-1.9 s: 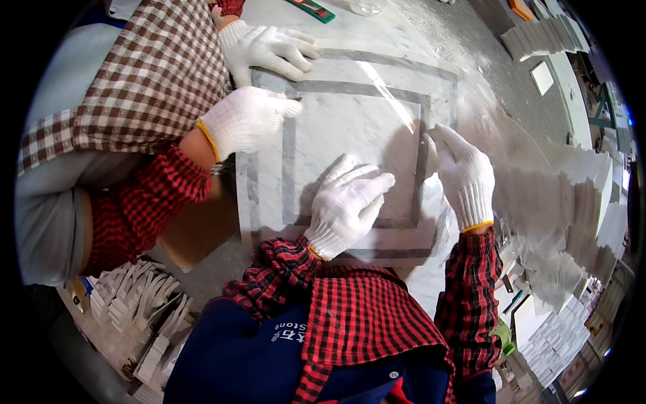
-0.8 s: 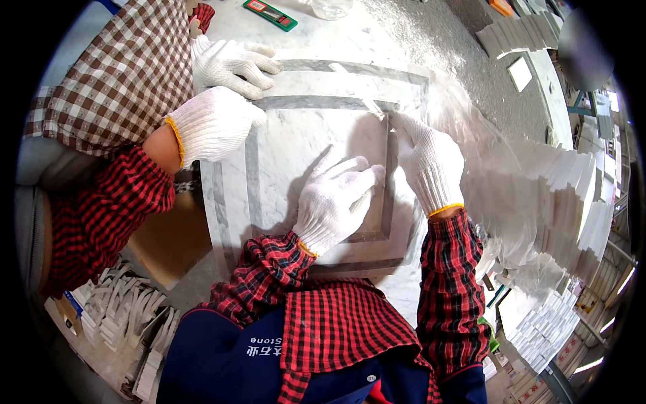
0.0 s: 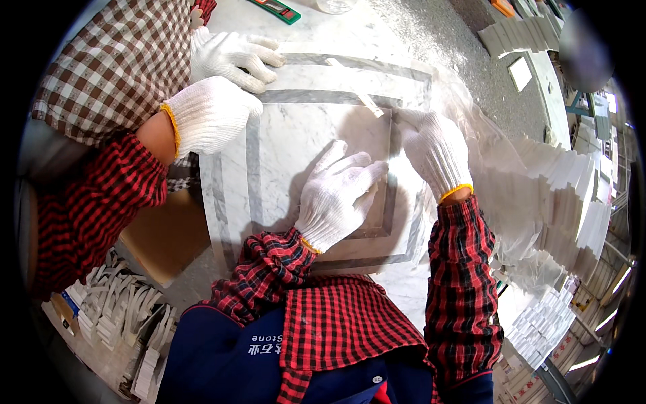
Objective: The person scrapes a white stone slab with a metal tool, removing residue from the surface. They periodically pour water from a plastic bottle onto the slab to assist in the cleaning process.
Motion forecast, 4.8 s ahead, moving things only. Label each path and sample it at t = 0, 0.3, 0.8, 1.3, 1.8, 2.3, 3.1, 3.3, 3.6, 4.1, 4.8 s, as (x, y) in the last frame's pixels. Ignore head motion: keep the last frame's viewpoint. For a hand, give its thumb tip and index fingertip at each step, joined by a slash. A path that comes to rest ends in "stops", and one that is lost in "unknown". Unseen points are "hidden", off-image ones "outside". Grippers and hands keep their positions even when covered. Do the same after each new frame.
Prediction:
small metal scraper blade: (396, 114) (395, 117) (396, 140) (412, 143) (410, 141) (412, 139) (415, 136) (425, 136) (445, 142) (440, 146) (389, 135)
left hand: (372, 182)/(383, 166) (372, 182)/(382, 166) (370, 182)/(382, 168) (369, 137)/(382, 93) (364, 154)/(384, 132) (367, 190)/(393, 179) (372, 156)/(400, 145) (380, 175)/(402, 165) (378, 226)/(395, 209) (388, 228)/(405, 215) (342, 163)/(349, 150)
right hand: (405, 127)/(398, 119) (407, 131)/(398, 123) (418, 146)/(411, 129) (414, 158)/(420, 138) (406, 158)/(416, 138) (411, 153)/(417, 134) (415, 155)/(420, 134) (429, 152)/(429, 133) (449, 152)/(445, 136) (443, 160)/(437, 141) (393, 149)/(392, 131)

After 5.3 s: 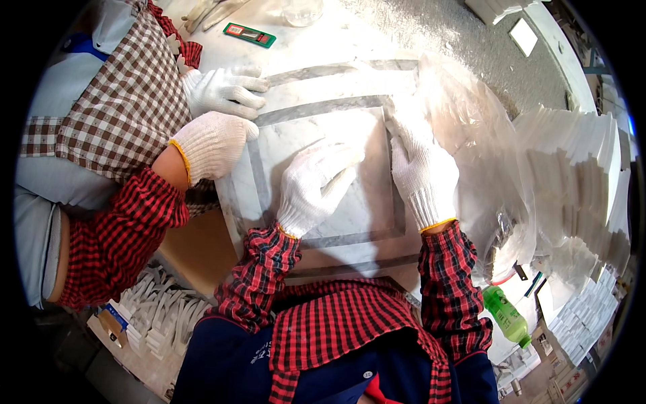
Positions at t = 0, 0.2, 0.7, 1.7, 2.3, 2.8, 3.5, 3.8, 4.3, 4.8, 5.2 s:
small metal scraper blade: (390, 122) (389, 121) (390, 115) (391, 109) (396, 108) (396, 111) (399, 119) (401, 132) (404, 148) (408, 135) (421, 134)
left hand: (349, 169)/(356, 156) (348, 168)/(355, 155) (347, 169)/(357, 153) (357, 172)/(361, 158) (358, 171)/(362, 156) (358, 168)/(359, 154) (360, 168)/(362, 155) (359, 168)/(364, 153) (359, 169)/(364, 155) (351, 163)/(354, 149) (346, 156)/(348, 137)
right hand: (397, 137)/(394, 118) (396, 134)/(391, 117) (395, 129)/(394, 110) (402, 119)/(397, 106) (407, 112)/(400, 104) (408, 117)/(400, 109) (408, 130)/(405, 121) (408, 137)/(406, 125) (412, 155)/(408, 142) (419, 148)/(420, 128) (428, 149)/(430, 127)

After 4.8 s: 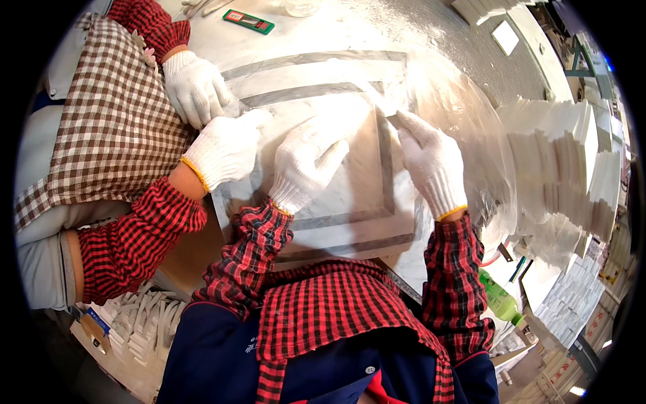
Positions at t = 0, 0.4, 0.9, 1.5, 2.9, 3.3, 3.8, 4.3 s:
small metal scraper blade: (394, 120) (405, 120) (419, 125) (412, 124) (412, 117) (410, 116) (410, 118) (406, 120)
clear plastic water bottle: (301, 6) (301, 6) (301, 6) (301, 6) (329, 233) (325, 223) (317, 199) (320, 186)
left hand: (341, 144)/(344, 131) (336, 137)/(339, 119) (354, 133)/(373, 106) (323, 3)/outside (348, 209)/(346, 206) (345, 197)/(347, 197) (331, 170)/(334, 171) (334, 153)/(338, 156)
right hand: (404, 131)/(404, 114) (411, 133)/(413, 114) (416, 141)/(421, 124) (410, 140)/(414, 122) (411, 131)/(420, 112) stops

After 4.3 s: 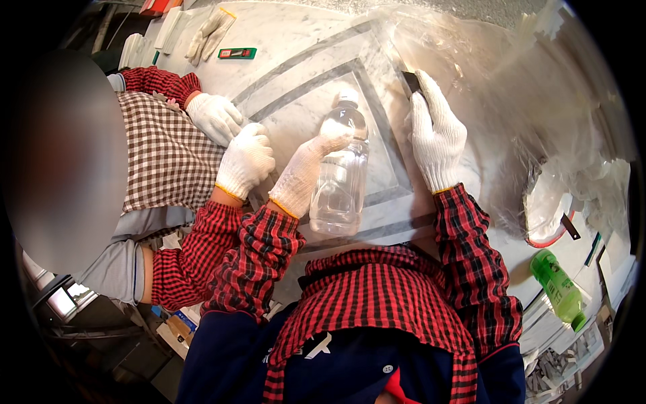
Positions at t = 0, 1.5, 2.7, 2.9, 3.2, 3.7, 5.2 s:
small metal scraper blade: (411, 82) (414, 88) (361, 70) (362, 70) (360, 70) (369, 73) (369, 77)
left hand: (341, 134)/(354, 136) (301, 1)/outside (340, 151)/(336, 126) (339, 152)/(337, 127) (340, 152)/(338, 127) (342, 151)/(342, 127) (341, 152)/(343, 125)
right hand: (417, 97)/(421, 73) (417, 103)/(421, 80) (369, 74)/(369, 73) (367, 73)/(367, 66) (369, 70)/(371, 66) (381, 73)/(379, 72) (383, 82)/(376, 76)

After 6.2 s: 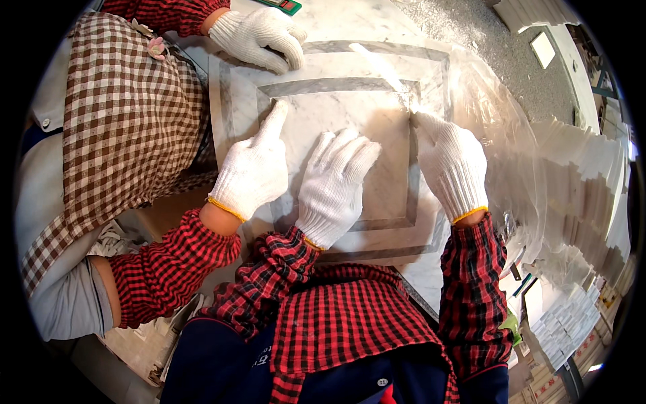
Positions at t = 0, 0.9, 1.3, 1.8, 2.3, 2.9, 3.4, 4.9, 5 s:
small metal scraper blade: (413, 115) (415, 144) (412, 164) (412, 155) (414, 149) (415, 148) (409, 128) (413, 139) (411, 138)
left hand: (356, 172)/(374, 147) (358, 169)/(375, 145) (358, 166)/(373, 144) (356, 166)/(372, 144) (357, 167)/(373, 145) (359, 167)/(374, 144) (354, 168)/(371, 144) (364, 172)/(386, 161) (365, 172)/(387, 161)
right hand: (426, 132)/(418, 118) (422, 155)/(419, 139) (422, 175)/(417, 161) (420, 171)/(416, 152) (418, 167)/(416, 147) (414, 165)/(416, 143) (407, 150)/(414, 125) (414, 157)/(415, 136) (412, 157)/(415, 134)

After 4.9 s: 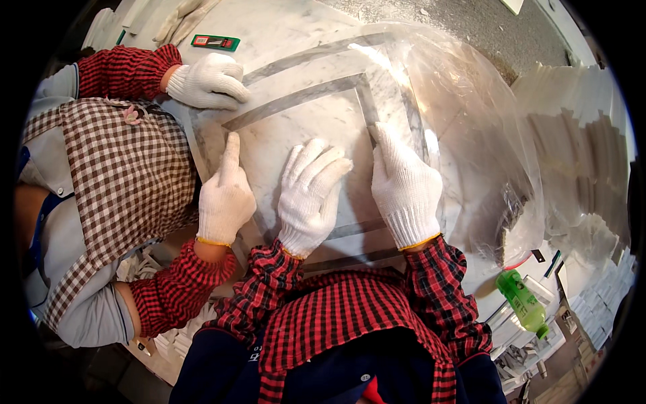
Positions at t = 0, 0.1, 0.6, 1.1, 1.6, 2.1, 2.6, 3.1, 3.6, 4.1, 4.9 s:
small metal scraper blade: (373, 132) (372, 132) (376, 127) (378, 126) (383, 133) (382, 131) (395, 126) (410, 125) (390, 123) (386, 117) (393, 109)
left hand: (331, 177)/(345, 162) (332, 177)/(346, 162) (341, 176)/(352, 161) (338, 176)/(352, 161) (337, 177)/(353, 162) (338, 177)/(352, 163) (369, 137)/(377, 110) (375, 101)/(367, 101) (325, 126)/(319, 103) (337, 153)/(338, 134) (336, 153)/(339, 137)
right hand: (379, 150)/(376, 128) (378, 151)/(376, 127) (379, 148)/(378, 119) (387, 143)/(389, 115) (387, 149)/(389, 128) (386, 146)/(386, 124) (400, 146)/(404, 121) (411, 145)/(419, 122) (393, 137)/(394, 116) (391, 133)/(391, 109) (399, 126)/(401, 99)

